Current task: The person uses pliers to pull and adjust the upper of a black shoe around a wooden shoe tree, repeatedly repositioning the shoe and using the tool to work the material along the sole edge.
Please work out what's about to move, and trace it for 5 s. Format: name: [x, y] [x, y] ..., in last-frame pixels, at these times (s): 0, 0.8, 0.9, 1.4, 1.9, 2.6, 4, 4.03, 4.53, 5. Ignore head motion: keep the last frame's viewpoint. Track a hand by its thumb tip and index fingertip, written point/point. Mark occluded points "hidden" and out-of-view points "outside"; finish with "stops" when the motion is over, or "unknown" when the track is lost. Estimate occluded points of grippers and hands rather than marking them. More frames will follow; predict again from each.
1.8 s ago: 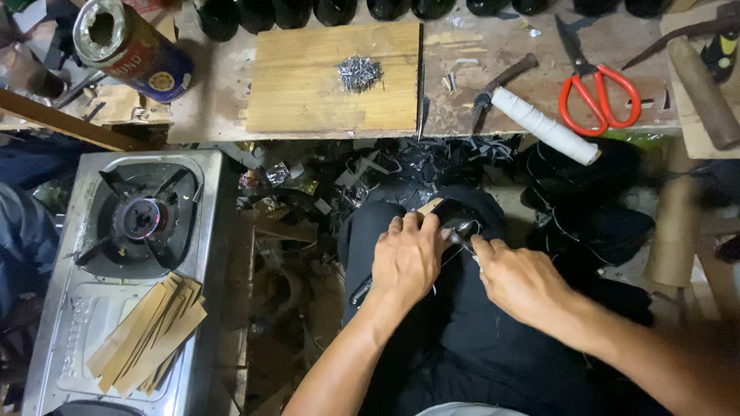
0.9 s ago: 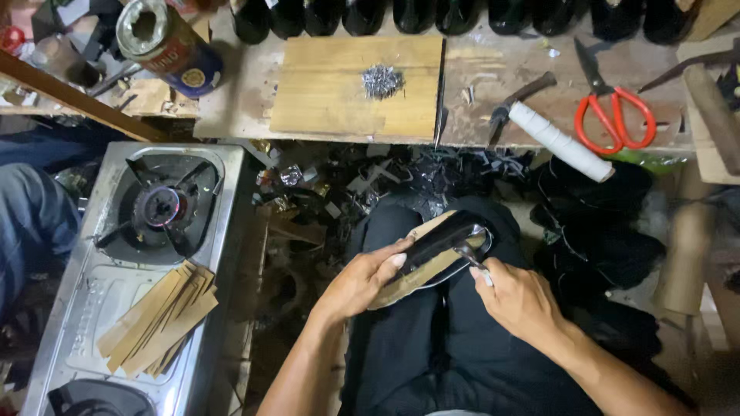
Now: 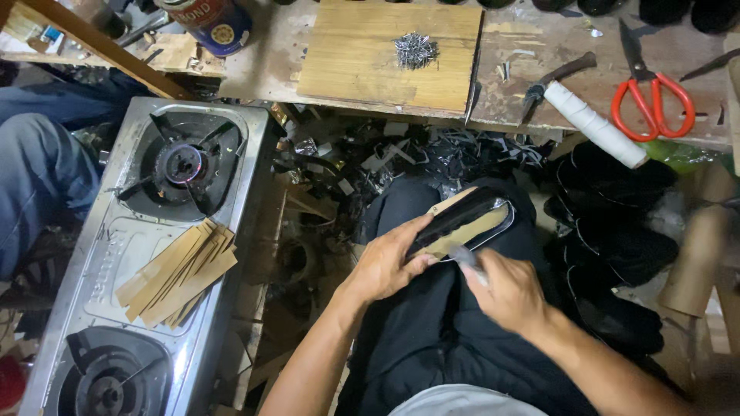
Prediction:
black shoe on wooden last: [453, 226] [454, 228] [457, 228] [459, 224] [453, 227] [475, 223] [481, 229] stops
pliers with white-wrapped handles: [469, 261] [468, 271] [471, 293] [454, 263] [497, 240] [509, 286] [480, 275] [481, 274] [511, 264] [492, 278]
left hand: [430, 261]/[427, 214] [430, 268]/[427, 213] [431, 267]/[427, 213] [432, 264]/[426, 212] [431, 255]/[432, 214] [440, 247]/[434, 211] [453, 255]/[463, 218] [453, 255]/[463, 218] [453, 259]/[464, 220] [468, 254]/[470, 210]
right hand: [467, 269]/[480, 262] [463, 275]/[476, 270] [457, 280]/[467, 270] [460, 269]/[472, 267] [496, 249]/[506, 255] [503, 290]/[494, 277] [480, 287]/[465, 276] [483, 285]/[468, 275] [517, 278]/[504, 248] [491, 284]/[483, 276]

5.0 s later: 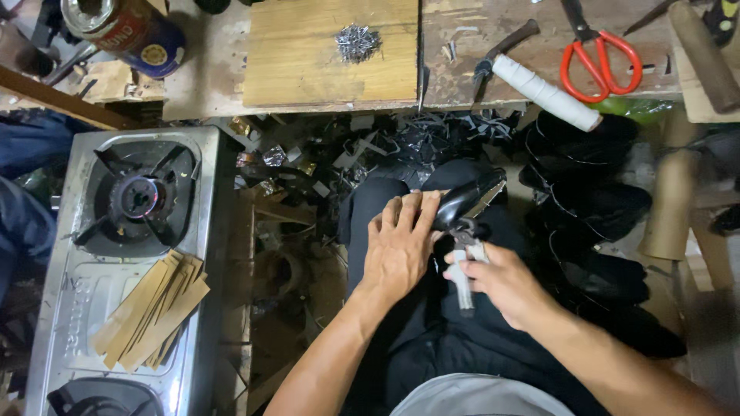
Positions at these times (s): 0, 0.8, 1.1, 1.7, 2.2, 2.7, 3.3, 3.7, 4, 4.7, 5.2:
black shoe on wooden last: [449, 208] [457, 209] [454, 207] [453, 204] [428, 203] [433, 200] [433, 202] [431, 204] [435, 210] [395, 299] [433, 272]
pliers with white-wrapped handles: [466, 254] [483, 242] [506, 237] [495, 219] [471, 212] [428, 238] [451, 228] [502, 209] [523, 219] [515, 172] [397, 27]
left hand: [438, 235]/[433, 191] [454, 221]/[446, 181] [445, 224]/[443, 176] [442, 221]/[440, 171] [377, 236]/[373, 210] [375, 232]/[379, 206] [375, 238]/[378, 210] [378, 238]/[376, 208] [393, 255]/[391, 220] [347, 281]/[361, 255] [439, 267]/[430, 218]
right hand: [465, 261]/[458, 254] [488, 254]/[486, 230] [488, 243]/[490, 225] [474, 225]/[485, 228] [466, 219]/[480, 227] [431, 249]/[444, 252] [452, 236]/[466, 239] [498, 218]/[508, 229] [523, 222]/[520, 224] [529, 183]/[499, 154] [401, 33]/[395, 14]

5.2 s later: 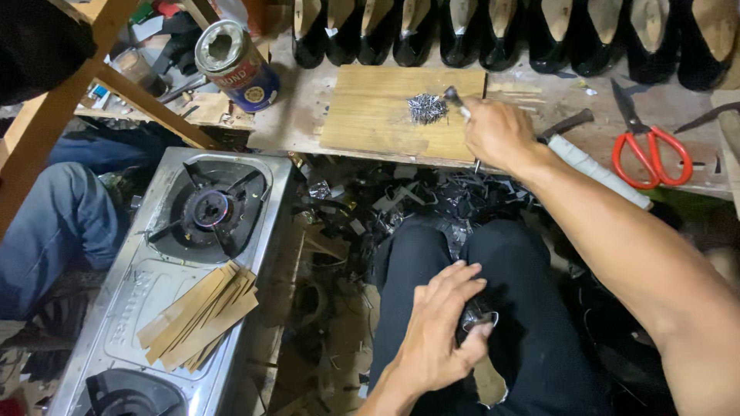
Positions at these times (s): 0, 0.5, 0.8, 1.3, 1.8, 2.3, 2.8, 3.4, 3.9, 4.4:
black shoe on wooden last: [476, 335] [476, 341] [506, 365] [503, 371] [512, 382] [510, 381] [509, 385] [507, 386] [503, 380] [504, 378]
pliers with white-wrapped handles: [464, 110] [529, 287] [543, 327] [525, 336] [545, 342] [531, 346] [523, 354] [532, 360] [535, 352] [540, 365]
left hand: [483, 332]/[479, 283] [448, 259]/[471, 269] [485, 268]/[501, 280] [500, 294]/[500, 286] [517, 327]/[513, 284] [507, 312]/[508, 291] [505, 317]/[506, 299] [496, 319]/[498, 302] [476, 290]/[489, 295] [472, 287]/[487, 295]
right hand: [467, 116]/[463, 100] [527, 295]/[520, 294] [554, 345]/[528, 310] [539, 357]/[526, 304] [561, 361]/[543, 313] [533, 361]/[529, 319] [525, 367]/[523, 323] [529, 371]/[526, 346] [539, 370]/[542, 358] [530, 374]/[542, 373]

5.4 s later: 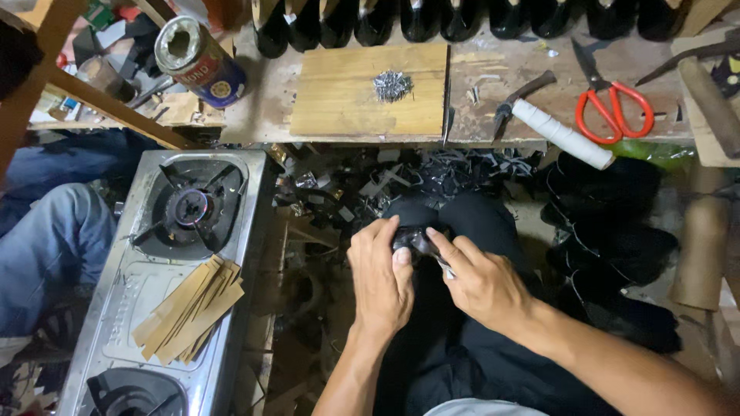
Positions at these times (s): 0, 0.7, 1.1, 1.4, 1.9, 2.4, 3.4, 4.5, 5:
black shoe on wooden last: [416, 240] [419, 251] [419, 257] [422, 267] [428, 268] [432, 262] [455, 245] stops
pliers with white-wrapped handles: [442, 263] [422, 282] [427, 300] [436, 313] [443, 325] [507, 384] [522, 387] stops
hammer with white-wrapped handle: [550, 127] [550, 127] [550, 127] [550, 127] [550, 127] [550, 127] [543, 119] [427, 274] [439, 281]
left hand: [404, 246]/[395, 217] [391, 254]/[390, 235] [400, 271]/[400, 251] [408, 285]/[409, 265] [415, 300]/[415, 273] [376, 275]/[387, 257] [420, 282]/[414, 249] [419, 279]/[398, 237] [420, 281]/[399, 236]
right hand: [445, 271]/[431, 226] [426, 293]/[417, 246] [433, 312]/[426, 267] [441, 330]/[432, 288] [445, 337]/[437, 300] [509, 388]/[484, 354] [540, 141]/[551, 111] [427, 293]/[421, 259] [448, 309]/[446, 275]

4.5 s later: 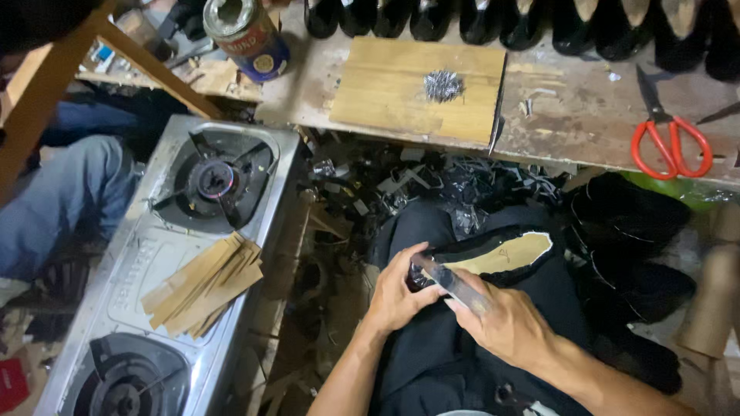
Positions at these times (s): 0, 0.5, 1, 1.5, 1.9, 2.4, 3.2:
black shoe on wooden last: [483, 257] [481, 256] [480, 257] [481, 260] [482, 264] [500, 261] [519, 306]
hammer with white-wrapped handle: [462, 291] [469, 299] [517, 340] [502, 296] [575, 291] [580, 302] [632, 193]
left hand: [441, 291]/[423, 244] [442, 292]/[426, 244] [440, 293]/[422, 246] [446, 297]/[424, 251] [449, 299]/[447, 242] [467, 292]/[473, 234] [491, 328]/[479, 270]
right hand: [454, 308]/[452, 273] [470, 326]/[472, 292] [476, 332]/[481, 303] [490, 316]/[492, 289] [551, 317]/[563, 309] [563, 322]/[569, 304] [605, 217]/[631, 171]

